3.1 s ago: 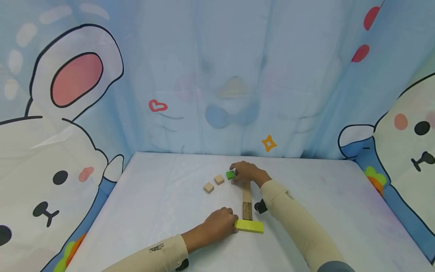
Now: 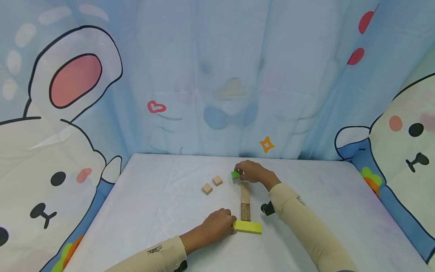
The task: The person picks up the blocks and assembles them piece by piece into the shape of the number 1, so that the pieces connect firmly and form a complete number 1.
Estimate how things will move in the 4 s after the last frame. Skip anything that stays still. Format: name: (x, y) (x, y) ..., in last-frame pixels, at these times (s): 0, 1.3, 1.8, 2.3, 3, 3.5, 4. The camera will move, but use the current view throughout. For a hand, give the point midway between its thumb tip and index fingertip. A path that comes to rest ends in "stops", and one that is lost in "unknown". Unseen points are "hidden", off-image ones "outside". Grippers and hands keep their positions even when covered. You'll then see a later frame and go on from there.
small green cube block: (235, 175) (241, 177) (243, 177) (244, 177) (246, 177) stops
right hand: (249, 175) (254, 177) (255, 177) (256, 177) (258, 177) stops

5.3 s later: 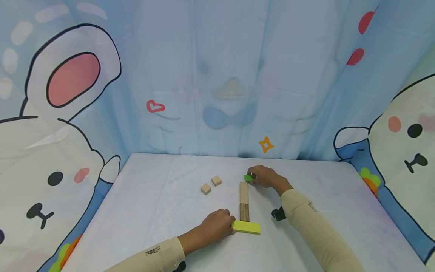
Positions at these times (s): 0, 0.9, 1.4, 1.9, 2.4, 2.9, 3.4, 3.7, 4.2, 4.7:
left hand: (246, 224) (246, 224) (246, 224) (241, 212) (234, 184) (227, 180) stops

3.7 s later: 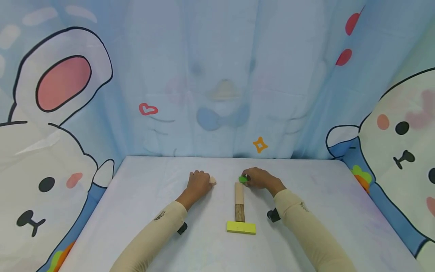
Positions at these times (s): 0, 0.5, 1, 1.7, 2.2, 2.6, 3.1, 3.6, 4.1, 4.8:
small plain wooden cube: (213, 181) (212, 181) (212, 181) (215, 180) (217, 180) (219, 180) (222, 181) (226, 181) (230, 180) (233, 179)
left hand: (222, 182) (221, 182) (221, 183) (224, 182) (226, 181) (228, 181) (231, 181) (235, 182) (238, 180) (240, 178)

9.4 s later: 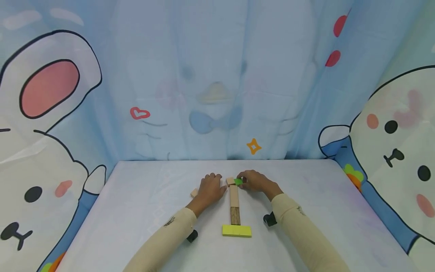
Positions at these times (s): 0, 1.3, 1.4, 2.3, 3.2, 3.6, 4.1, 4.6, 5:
left hand: (235, 181) (213, 190) (213, 191) (209, 193) (207, 194) (207, 194) (207, 195) (208, 194) (210, 191)

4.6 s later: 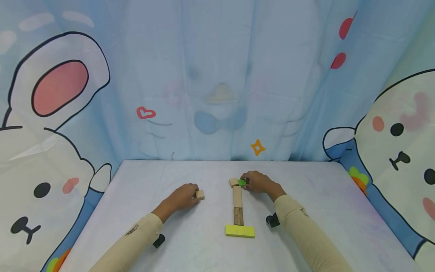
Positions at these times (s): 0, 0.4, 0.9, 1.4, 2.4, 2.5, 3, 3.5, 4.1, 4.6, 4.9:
small plain wooden cube: (200, 194) (202, 192) (207, 191) (209, 190) (214, 189) (214, 189) (216, 188) (218, 188) (221, 187) stops
left hand: (212, 194) (214, 192) (218, 191) (220, 189) (225, 188) (225, 188) (227, 188) (230, 188) (231, 187) stops

